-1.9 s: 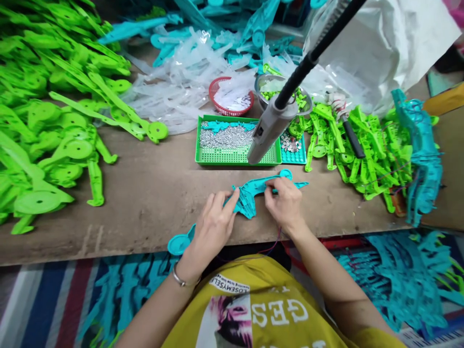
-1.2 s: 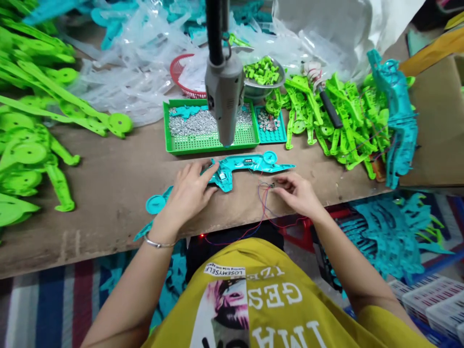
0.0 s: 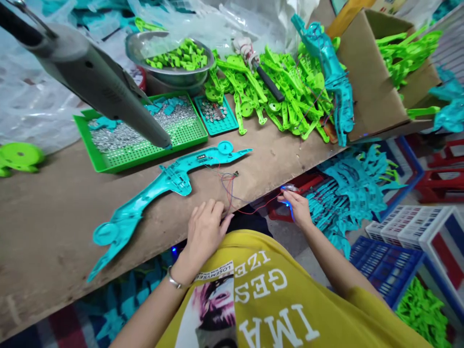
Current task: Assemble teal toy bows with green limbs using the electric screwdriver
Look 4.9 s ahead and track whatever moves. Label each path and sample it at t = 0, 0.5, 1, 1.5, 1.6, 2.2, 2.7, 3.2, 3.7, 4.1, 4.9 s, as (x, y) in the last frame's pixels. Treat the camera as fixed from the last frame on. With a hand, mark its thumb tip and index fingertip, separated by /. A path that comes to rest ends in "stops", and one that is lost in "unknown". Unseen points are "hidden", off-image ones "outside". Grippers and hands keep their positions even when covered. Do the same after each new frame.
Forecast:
thin wire harness with LEDs: (239, 205) (246, 206) (224, 210) (184, 219) (183, 219) (173, 205) (178, 206) (177, 201) (177, 210) (181, 201) (189, 172)
left hand: (229, 214)/(224, 215) (229, 213)/(224, 215) (206, 215)/(210, 206) (127, 236)/(127, 230) (122, 229)/(122, 224) (76, 220)/(89, 217) (79, 235)/(73, 229) (83, 242)/(76, 246) (182, 217)/(186, 213) (172, 213)/(182, 204) (172, 193)/(157, 173)
right hand: (284, 194)/(281, 192) (305, 196)/(303, 197) unknown

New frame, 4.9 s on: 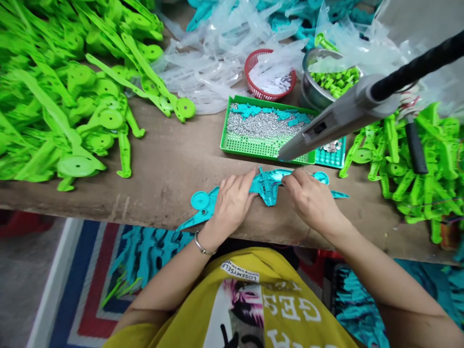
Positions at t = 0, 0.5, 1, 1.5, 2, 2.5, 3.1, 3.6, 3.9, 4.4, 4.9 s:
teal bow body: (268, 185) (273, 191) (272, 194) (272, 196) (271, 197) (272, 197) (275, 199) (281, 200) stops
thin wire harness with LEDs: (283, 184) (281, 191) (276, 195) (275, 196) (268, 198) (266, 198) (263, 200) (269, 203) stops
left hand: (257, 191)/(258, 169) (260, 196)/(264, 180) (266, 199)/(264, 197) (258, 193)/(262, 194) (250, 194)/(253, 198) (254, 193)/(254, 196) (247, 198)/(247, 199) (254, 204)/(256, 207) (255, 205)/(256, 207) (255, 210)/(256, 212) (255, 211)/(256, 213)
right hand: (290, 185)/(285, 190) (285, 189)/(283, 192) (281, 194)/(279, 197) (283, 199)/(281, 196) (283, 201)/(277, 197) (282, 199)/(277, 200) (283, 198)/(280, 190) (290, 197)/(287, 193) (291, 199)/(286, 192) (294, 200)/(293, 188) (288, 198)/(286, 187)

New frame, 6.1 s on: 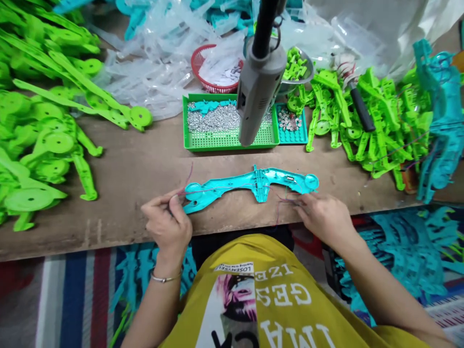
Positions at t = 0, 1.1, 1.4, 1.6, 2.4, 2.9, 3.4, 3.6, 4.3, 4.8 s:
thin wire harness with LEDs: (236, 189) (244, 191) (203, 196) (207, 187) (238, 167) (247, 173) (251, 176) (251, 176) (251, 175) (222, 187)
green bow limb: (82, 169) (82, 169) (82, 169) (82, 169) (133, 186) (203, 206) (212, 195) (216, 193) (214, 191) (203, 186)
left hand: (177, 197)/(173, 198) (185, 204)/(188, 205) (195, 210)/(194, 206) (140, 187)/(125, 181) (141, 198)/(143, 190) (191, 217)/(202, 199) (197, 194)/(214, 186) (199, 191)/(217, 186) (214, 200)/(222, 180) (216, 196)/(214, 193)
right hand: (300, 203)/(299, 203) (289, 185)/(288, 182) (192, 203)/(196, 207) (205, 188)/(211, 190) (236, 166)/(234, 163) (241, 174)/(235, 173) (245, 175)/(238, 175) (244, 174)/(238, 174) (245, 173)/(238, 173) (219, 190)/(212, 188)

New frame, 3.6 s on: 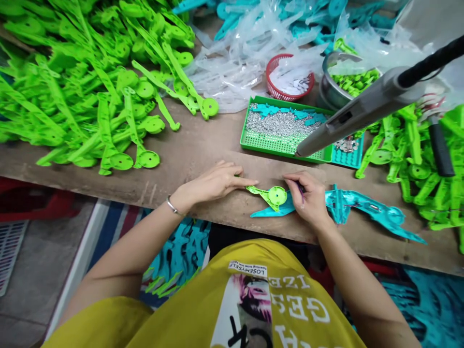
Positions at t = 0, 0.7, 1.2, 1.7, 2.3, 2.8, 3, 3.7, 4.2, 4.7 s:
thin wire harness with LEDs: (296, 185) (296, 183) (266, 187) (257, 186) (252, 186) (255, 190) (255, 189) (256, 199) (256, 196) (241, 200)
green bow limb: (255, 190) (255, 188) (248, 181) (247, 181) (248, 181) (248, 181) (246, 182) (246, 185) (247, 185) (238, 179)
left hand: (241, 184)/(258, 184) (254, 197)/(264, 180) (258, 193)/(255, 190) (253, 190)/(253, 191) (243, 191)/(238, 173) (248, 191)/(239, 175) (257, 192)/(248, 181) (257, 194)/(249, 183) (257, 195)/(248, 183) (227, 174)/(242, 169)
right hand: (288, 181)/(282, 179) (290, 180)/(282, 178) (263, 189)/(256, 185) (253, 186)/(254, 187) (255, 184)/(256, 187) (257, 186)/(257, 188) (257, 189)/(257, 189) (263, 198)/(255, 188) (268, 202)/(251, 190) (245, 202)/(240, 205)

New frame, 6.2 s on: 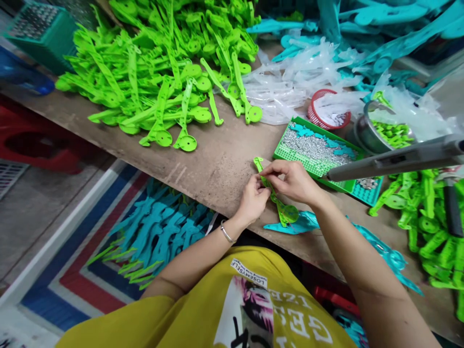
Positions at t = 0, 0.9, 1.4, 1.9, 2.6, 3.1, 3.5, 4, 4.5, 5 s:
thin wire harness with LEDs: (265, 178) (267, 178) (267, 177) (265, 177) (263, 183) (282, 203) (285, 206) (288, 206) (285, 205) (289, 212)
green bow limb: (271, 189) (269, 189) (269, 188) (268, 187) (264, 183) (270, 189) stops
left hand: (272, 190)/(268, 177) (270, 189)/(267, 182) (269, 190)/(267, 181) (269, 190)/(266, 181) (271, 186)/(264, 181) (281, 195)/(266, 181) (282, 200)/(267, 181) (282, 201)/(267, 178) (282, 202)/(266, 177) (282, 201)/(258, 168)
right hand: (267, 176)/(258, 178) (270, 178)/(262, 173) (271, 177)/(262, 174) (269, 176)/(262, 174) (267, 184)/(258, 182) (283, 217)/(283, 212) (288, 215)/(283, 211) (288, 211)/(285, 211) (290, 208)/(288, 212) (297, 218)/(293, 220)

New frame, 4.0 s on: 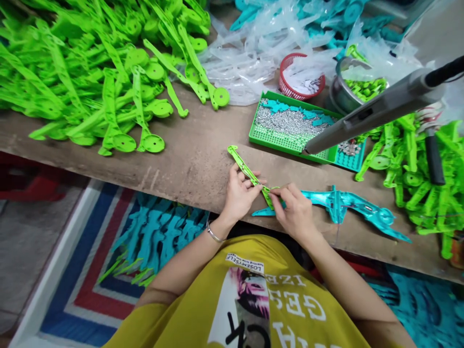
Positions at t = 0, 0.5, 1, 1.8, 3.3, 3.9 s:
teal bow body: (336, 204) (336, 204) (336, 204) (341, 201) (343, 199) (343, 196)
thin wire harness with LEDs: (271, 189) (269, 190) (274, 196) (289, 192) (301, 195) (303, 193)
left hand: (264, 186)/(246, 165) (264, 187)/(245, 164) (265, 186)/(236, 157) (281, 214)/(283, 195) (282, 212)/(292, 195) (283, 213)/(292, 196)
right hand: (272, 195)/(270, 196) (274, 191)/(274, 196) (282, 200)/(279, 203) (291, 191)/(289, 194) (317, 195)/(306, 196) (319, 196)/(311, 198)

